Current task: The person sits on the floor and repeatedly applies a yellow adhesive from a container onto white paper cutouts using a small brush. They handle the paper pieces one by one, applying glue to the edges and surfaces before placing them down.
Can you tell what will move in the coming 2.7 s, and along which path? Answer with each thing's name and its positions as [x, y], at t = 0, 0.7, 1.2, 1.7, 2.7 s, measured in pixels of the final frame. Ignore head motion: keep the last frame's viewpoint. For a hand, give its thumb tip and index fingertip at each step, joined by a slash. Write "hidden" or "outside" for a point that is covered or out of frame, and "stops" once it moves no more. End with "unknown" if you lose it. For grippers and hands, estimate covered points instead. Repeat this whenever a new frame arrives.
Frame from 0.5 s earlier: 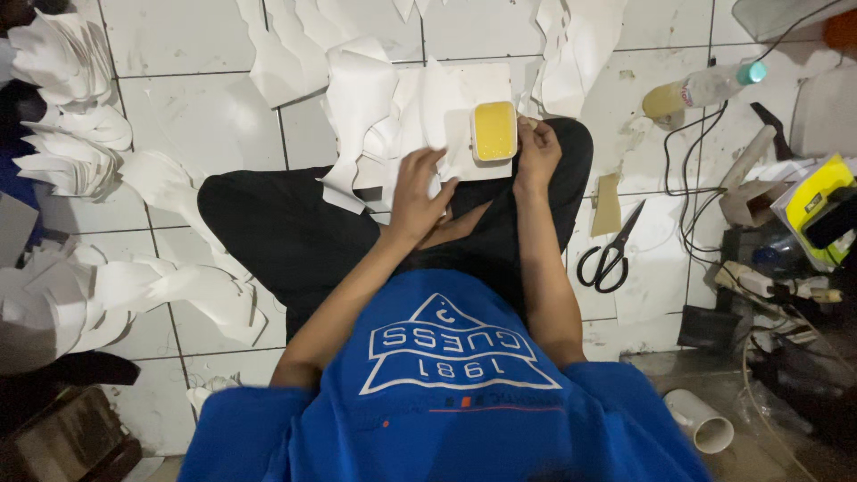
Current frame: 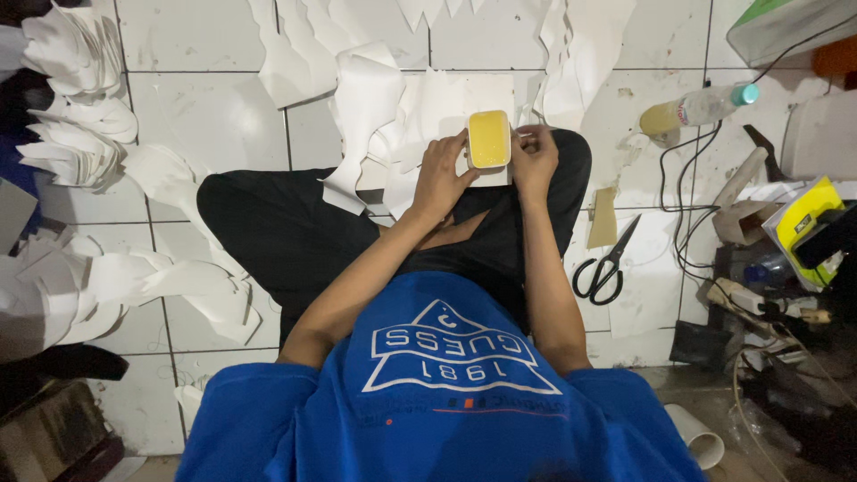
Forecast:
pointed white paper cutout: hidden outside outside outside [676, 90]
left hand: [476, 173]/[465, 132] [382, 17]/[378, 31] [490, 2]/outside outside outside
right hand: [513, 138]/[523, 130] [604, 129]/[606, 123] [569, 100]/[589, 83] [572, 94]/[583, 93] [659, 100]/[660, 98]

